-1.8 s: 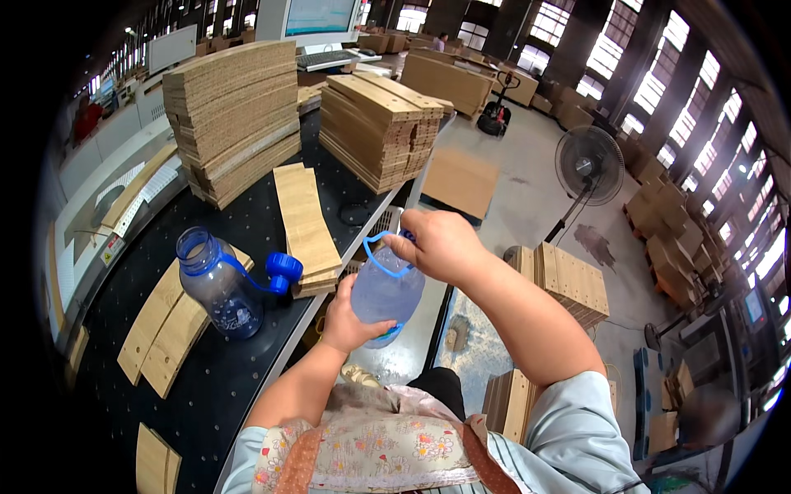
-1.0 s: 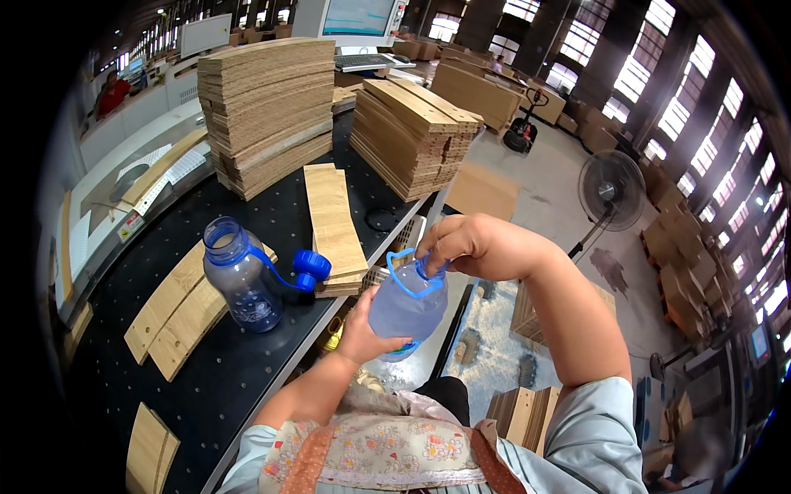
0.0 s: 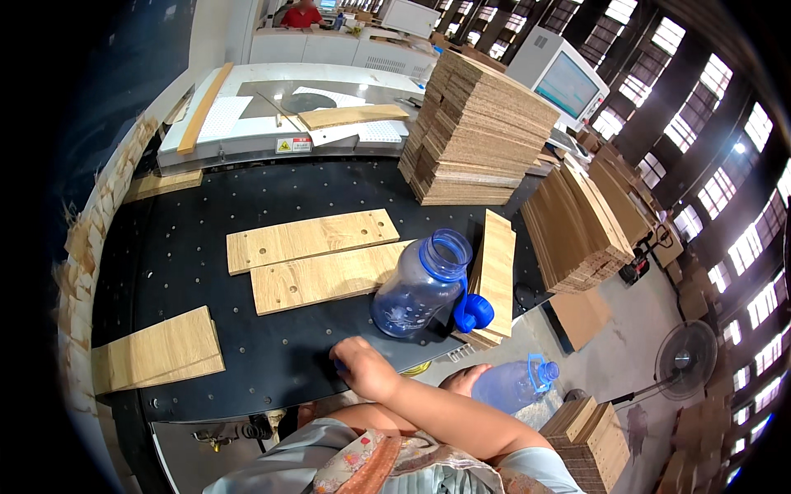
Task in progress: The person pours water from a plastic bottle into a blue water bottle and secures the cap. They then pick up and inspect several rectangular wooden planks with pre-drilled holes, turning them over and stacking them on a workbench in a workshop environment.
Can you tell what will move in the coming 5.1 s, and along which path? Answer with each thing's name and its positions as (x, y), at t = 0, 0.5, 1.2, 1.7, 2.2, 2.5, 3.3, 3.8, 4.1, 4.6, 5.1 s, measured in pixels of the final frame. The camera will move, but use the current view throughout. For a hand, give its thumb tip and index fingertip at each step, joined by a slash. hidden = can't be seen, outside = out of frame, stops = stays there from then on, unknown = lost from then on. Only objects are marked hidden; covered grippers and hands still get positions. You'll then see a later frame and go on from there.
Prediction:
clear plastic bottle with colorful label: (508, 387) (502, 373) (516, 361) (523, 342) (526, 321) (532, 314) (540, 309) (542, 303) (541, 298) (535, 301) (533, 302)
left hand: (488, 413)/(487, 365) (489, 401)/(481, 352) (525, 400)/(506, 349) (524, 379)/(503, 317) (528, 340)/(497, 299) (533, 334)/(509, 302) (536, 329)/(516, 299) (531, 339)/(513, 301) (467, 385)/(471, 369) (439, 293)/(415, 241) (454, 281)/(431, 235)
right hand: (345, 370)/(336, 356) (478, 438)/(477, 428) (514, 410)/(495, 375) (562, 382)/(524, 362) (585, 358)/(550, 343) (606, 350)/(570, 335) (610, 349)/(583, 322) (611, 334)/(586, 313) (613, 331)/(588, 306) (600, 338)/(574, 313) (600, 337)/(574, 313)

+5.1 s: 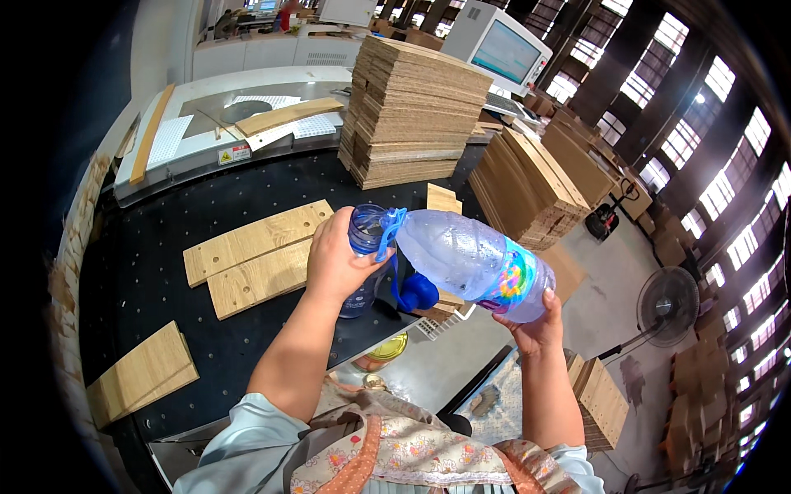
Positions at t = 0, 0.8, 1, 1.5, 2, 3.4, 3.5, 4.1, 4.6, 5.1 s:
clear plastic bottle with colorful label: (475, 263) (579, 331) (592, 344) (593, 349) (588, 348) (581, 340) (580, 337) (580, 324) (589, 321) (598, 323)
blue water bottle with tethered lid: (363, 263) (477, 295) (502, 313) (493, 338) (483, 343) (485, 345) (483, 344) (461, 350) (457, 351) (462, 356)
left hand: (388, 253)/(357, 212) (497, 312)/(505, 262) (516, 336)/(523, 288) (508, 361)/(514, 320) (502, 368)/(501, 324) (492, 363)/(494, 322) (491, 362)/(494, 322) (485, 361)/(481, 321) (482, 354)/(480, 316) (488, 360)/(484, 319)
right hand: (551, 290)/(523, 269) (643, 358)/(618, 338) (656, 367)/(632, 349) (656, 362)/(641, 335) (653, 359)/(643, 326) (647, 348)/(639, 312) (647, 345)/(637, 310) (640, 328)/(634, 293) (641, 321)/(639, 285) (645, 323)/(644, 287)

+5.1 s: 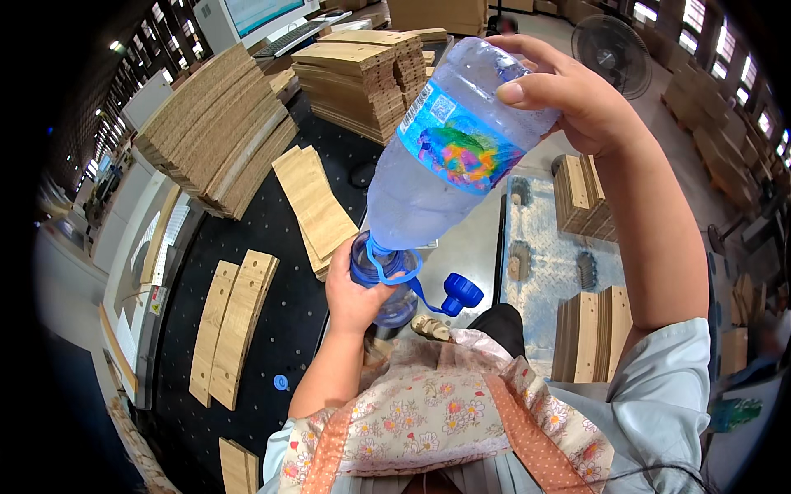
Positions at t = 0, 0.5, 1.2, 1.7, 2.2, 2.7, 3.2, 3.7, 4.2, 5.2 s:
clear plastic bottle with colorful label: (451, 151) (462, 155) (486, 203) (474, 172) (456, 160) (435, 144) (423, 144) (419, 143) (446, 155) (481, 179)
left hand: (403, 275)/(368, 240) (399, 272)/(367, 237) (404, 276)/(370, 238) (401, 279)/(369, 241) (398, 281)/(366, 245) (402, 284)/(366, 245) (396, 283)/(363, 244) (395, 282)/(363, 245) (398, 282)/(363, 245) (402, 293)/(367, 253)
right hand: (506, 96)/(490, 53) (538, 98)/(511, 62) (572, 188)/(539, 169) (571, 129)/(530, 92) (546, 103)/(503, 61) (509, 87)/(468, 39) (489, 84)/(449, 32) (484, 76)/(449, 29) (543, 90)/(493, 51) (577, 137)/(532, 104)

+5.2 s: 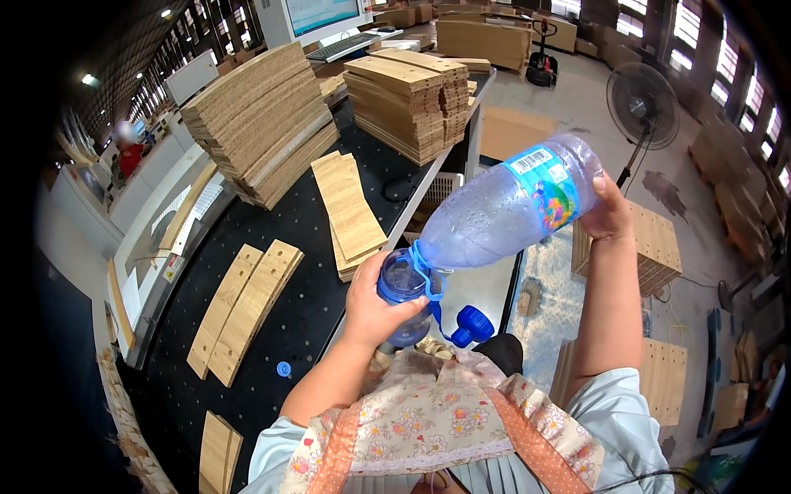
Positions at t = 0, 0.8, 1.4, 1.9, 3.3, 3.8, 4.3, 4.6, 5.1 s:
clear plastic bottle with colorful label: (509, 207) (418, 179) (344, 188) (289, 153) (233, 168) (265, 151) (368, 183) (368, 163) (353, 156)
blue water bottle with tethered lid: (407, 300) (402, 308) (374, 316) (338, 319) (293, 293) (293, 288) (292, 283) stops
left hand: (422, 301)/(396, 259) (422, 302)/(390, 260) (396, 304)/(364, 266) (366, 297)/(333, 256) (320, 266)/(286, 240) (315, 259)/(283, 234) (312, 264)/(283, 238) stops
right hand: (598, 180)/(563, 146) (442, 141)/(425, 67) (333, 144)/(340, 61) (262, 56)/(285, 7) (199, 125)/(225, 66) (252, 84)/(280, 46) (441, 156)/(419, 155) (448, 154)/(415, 147) (444, 102)/(412, 102)

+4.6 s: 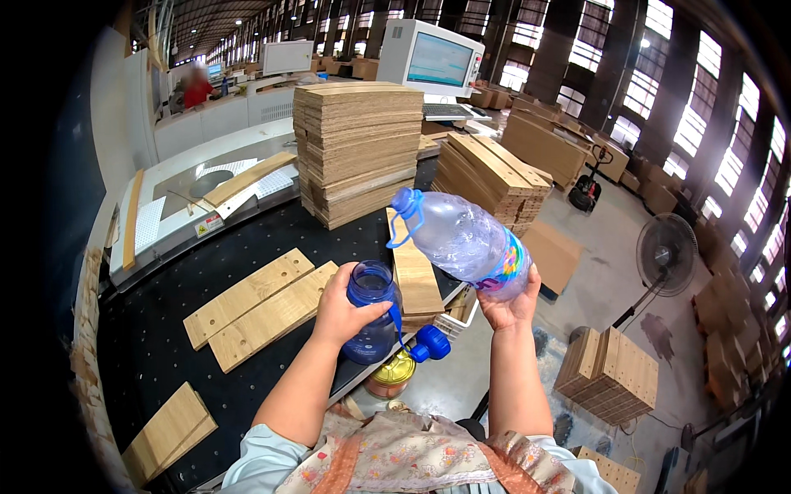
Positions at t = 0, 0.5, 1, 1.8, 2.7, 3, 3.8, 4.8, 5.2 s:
clear plastic bottle with colorful label: (467, 242) (469, 234) (449, 225) (437, 204) (462, 224) (467, 276) (508, 300) (509, 290) (501, 286)
left hand: (386, 304)/(364, 268) (390, 305)/(368, 269) (390, 303)/(368, 270) (389, 306)/(371, 270) (390, 305)/(370, 271) (382, 304)/(360, 267) (371, 296)/(326, 233) (549, 264)/(538, 219) (526, 237)/(517, 217)
right hand: (536, 264)/(507, 245) (563, 230)/(529, 213) (536, 191)/(514, 174) (499, 139)/(485, 117) (548, 193)/(523, 183) (543, 285)/(515, 271) (539, 341)/(512, 319) (522, 324)/(488, 307) (522, 322)/(477, 306)

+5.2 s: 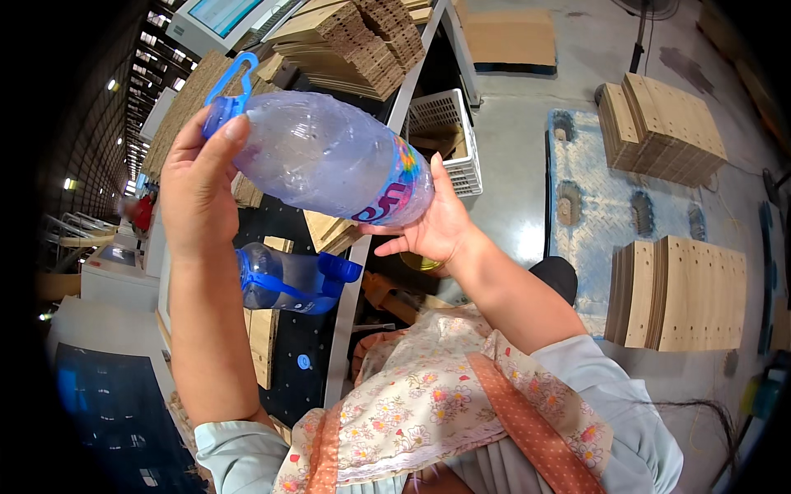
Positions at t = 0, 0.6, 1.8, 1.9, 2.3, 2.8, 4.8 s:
clear plastic bottle with colorful label: (331, 158) (291, 165) (363, 179) (363, 184) (374, 195) (396, 157) (414, 254)
left hand: (232, 123)/(234, 102) (203, 128)/(207, 118) (303, 156)/(285, 143) (309, 165)/(280, 140) (321, 210)/(252, 157) (322, 274)/(274, 229) (387, 322)/(327, 284)
right hand: (441, 154)/(374, 178) (420, 190)/(419, 179) (441, 177)/(399, 183) (441, 180)/(398, 185) (450, 189)/(404, 190) (446, 180)/(397, 185) (425, 222)/(397, 233)

